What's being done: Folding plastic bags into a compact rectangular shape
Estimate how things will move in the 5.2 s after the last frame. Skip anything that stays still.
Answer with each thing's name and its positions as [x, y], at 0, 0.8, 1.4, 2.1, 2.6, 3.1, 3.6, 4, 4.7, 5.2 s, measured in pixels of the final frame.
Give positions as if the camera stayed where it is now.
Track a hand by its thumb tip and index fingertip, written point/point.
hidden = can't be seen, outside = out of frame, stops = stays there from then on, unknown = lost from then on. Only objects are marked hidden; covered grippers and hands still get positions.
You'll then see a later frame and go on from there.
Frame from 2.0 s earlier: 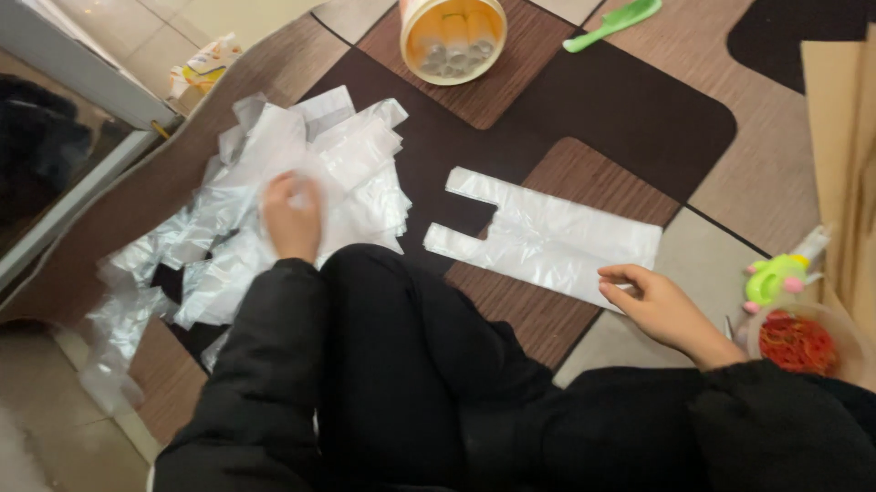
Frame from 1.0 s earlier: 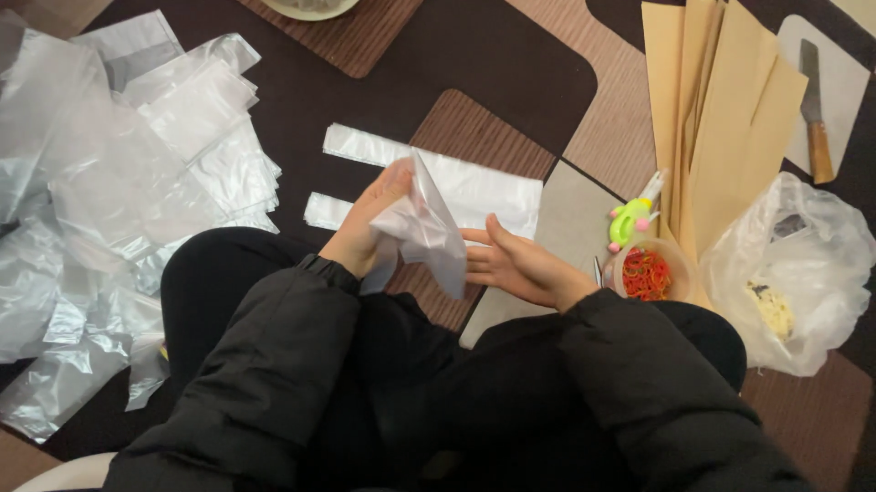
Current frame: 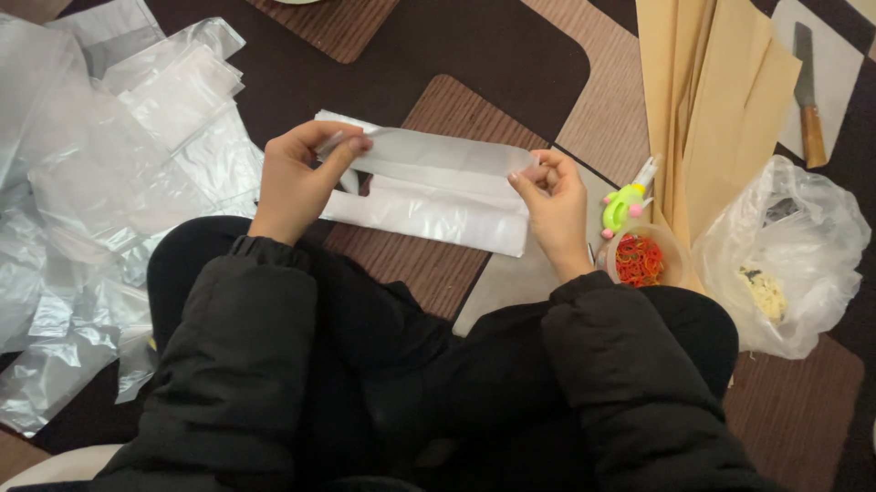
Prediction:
translucent white plastic bag: [441, 164] [439, 189] [437, 192] [446, 194] [450, 193] [453, 194] [456, 196] [459, 196] [463, 192] [458, 188]
left hand: [366, 145]/[364, 132] [347, 159]/[344, 133] [344, 125]/[346, 105] [366, 230]/[355, 222] [376, 217]/[373, 220] [321, 190]/[308, 193] [388, 189]/[369, 194] [392, 185]/[377, 188] [386, 180]/[376, 178] [470, 289]/[477, 271]
right hand: [509, 175]/[530, 161] [532, 186]/[533, 190] [527, 188]/[529, 190] [519, 190]/[538, 186] [517, 193]/[542, 185] [518, 193]/[544, 185] [536, 200]/[544, 200] [533, 211]/[532, 206] [541, 195]/[538, 195] [509, 167]/[495, 152]

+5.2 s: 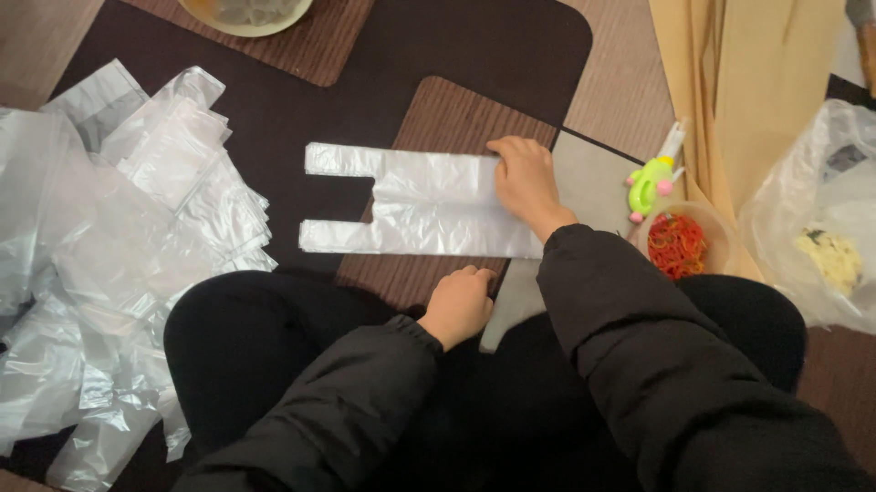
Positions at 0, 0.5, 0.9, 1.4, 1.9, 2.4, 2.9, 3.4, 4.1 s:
translucent white plastic bag: [445, 204] [444, 197] [441, 197] [405, 229] [405, 229] [405, 229] [405, 229] [405, 229] hidden
translucent white plastic bag: hidden hidden hidden hidden [130, 266] [102, 296] [424, 281] [433, 232] [440, 212]
left hand: [484, 297]/[490, 275] [482, 294]/[487, 259] [482, 295]/[487, 258] [291, 217]/[297, 191] [120, 274]/[105, 288] [43, 254]/[50, 256] [316, 219]/[326, 225] [350, 182]/[347, 190] [358, 158]/[346, 128]
right hand: [506, 161]/[489, 147] [496, 170]/[480, 159] [493, 171]/[480, 159] [590, 138]/[578, 117] [698, 163]/[687, 150] [634, 200]/[626, 196] [549, 225]/[530, 198] [527, 206]/[529, 206] [516, 206]/[528, 205]

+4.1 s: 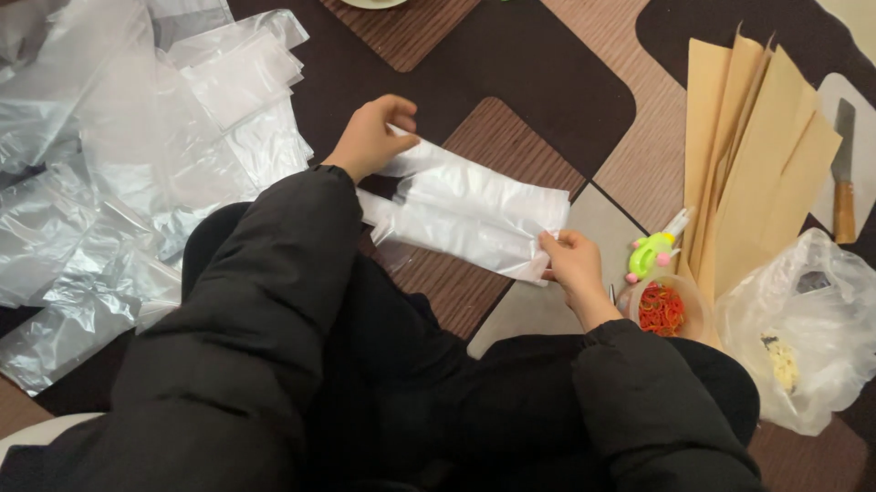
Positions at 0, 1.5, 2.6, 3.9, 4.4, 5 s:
left hand: [418, 143]/[417, 113] [376, 183]/[368, 184] [428, 201]/[420, 197] [413, 193]/[403, 197] [413, 193]/[406, 196] [402, 188]/[406, 182]
right hand: [541, 233]/[549, 236] [545, 238]/[564, 242] [549, 240]/[560, 238] [554, 245]/[549, 235] [558, 253]/[555, 245] [553, 237]/[546, 231]

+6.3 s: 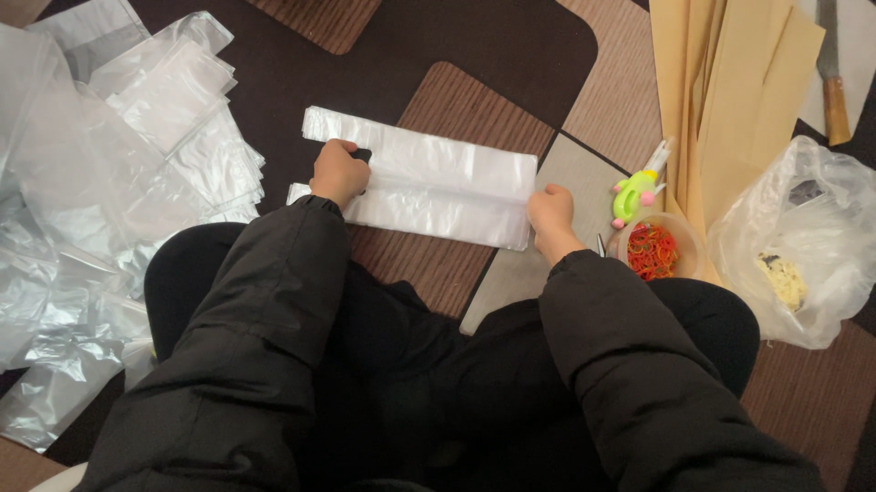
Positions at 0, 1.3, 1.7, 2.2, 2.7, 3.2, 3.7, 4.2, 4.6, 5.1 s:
translucent white plastic bag: hidden hidden hidden [124, 197] [129, 155] [464, 221] [465, 216] [470, 216] [427, 146] [433, 178]
left hand: [351, 169]/[352, 152] [366, 165]/[356, 143] [290, 142]/[279, 126] [119, 224]/[98, 227] [180, 157]/[176, 164] [400, 171]/[403, 173] [385, 178]/[393, 209] [403, 221]/[405, 193] [333, 171]/[319, 99] [321, 164]/[325, 139]
right hand: [539, 200]/[550, 191] [555, 183]/[547, 191] [592, 173]/[585, 179] [648, 189]/[648, 183] [568, 195]/[566, 184] [563, 202]/[513, 182] [552, 207]/[542, 212] [554, 200]/[573, 193] [509, 168]/[518, 155] [507, 201]/[509, 168]

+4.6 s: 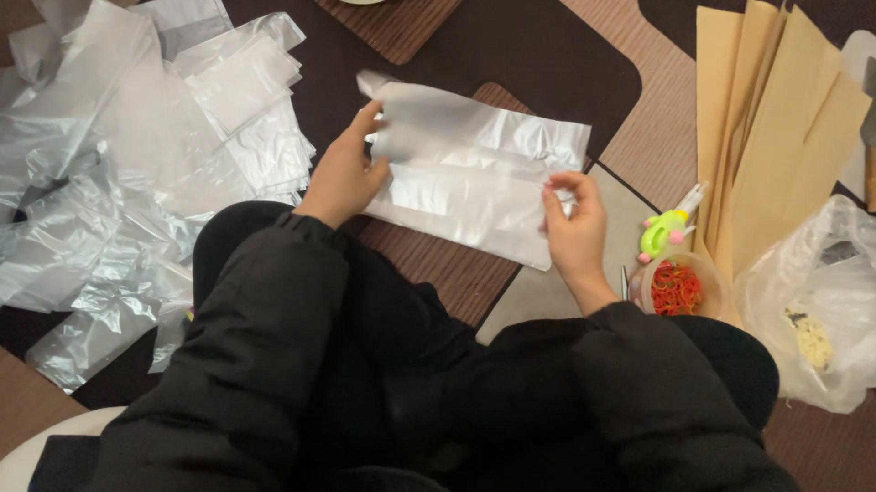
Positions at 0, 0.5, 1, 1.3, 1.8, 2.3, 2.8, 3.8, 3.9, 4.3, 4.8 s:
translucent white plastic bag: [472, 157] [467, 188] [468, 188] [470, 189] [469, 191] [470, 191] [472, 190] [474, 197] [475, 198] [466, 203] [466, 203]
translucent white plastic bag: hidden hidden hidden hidden hidden hidden hidden hidden hidden [213, 138] [173, 172]
left hand: [383, 169]/[381, 102] [366, 164]/[373, 141] [392, 143]/[423, 111] [396, 143]/[424, 120] [395, 137]/[422, 121] [389, 141]/[420, 114] [402, 145]/[435, 112] [380, 222]/[382, 183] [380, 219]/[384, 188] [222, 151]/[219, 160] [139, 187]/[143, 194]
right hand: [546, 188]/[557, 177] [538, 222]/[544, 190] [555, 227]/[557, 185] [555, 228]/[576, 179] [552, 225]/[580, 204] [544, 222]/[578, 213] [544, 220]/[578, 212] [538, 220]/[575, 213] [539, 219]/[576, 212] [631, 211]/[662, 200] [707, 242]/[710, 230]

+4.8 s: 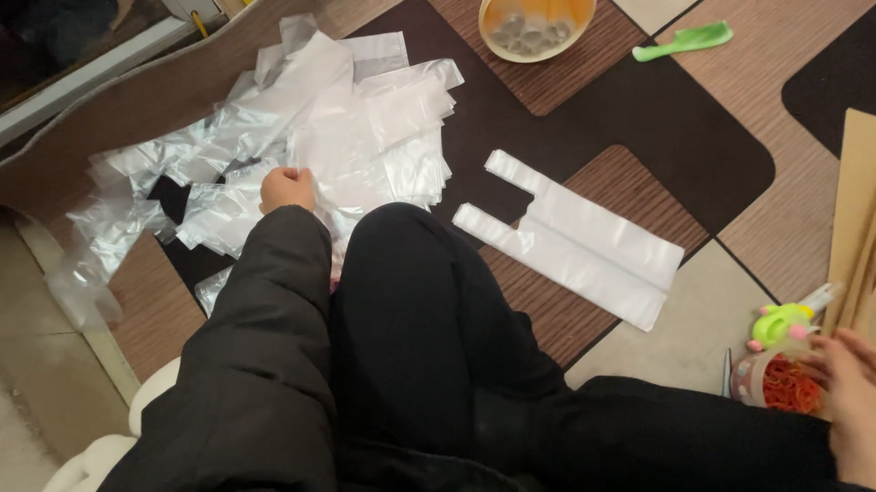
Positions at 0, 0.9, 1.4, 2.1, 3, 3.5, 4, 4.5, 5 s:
translucent white plastic bag: [328, 167] [615, 285] [586, 258] [582, 241] [585, 245] [584, 243] [593, 243] stops
left hand: [302, 173]/[302, 180] [571, 210]/[599, 218] [535, 202]/[525, 197] [500, 154]/[511, 152] [459, 199]/[448, 198] [533, 224]/[516, 211] [486, 199]/[481, 194] [316, 179]/[301, 185] [330, 172]/[320, 188]
right hand: [830, 344]/[834, 333] [641, 332]/[640, 304] [668, 285]/[668, 291] [667, 256]/[668, 261] [658, 260]/[668, 265] [666, 261]/[680, 273] [708, 253]/[721, 256] [691, 313]/[697, 307] [674, 303]/[677, 295]

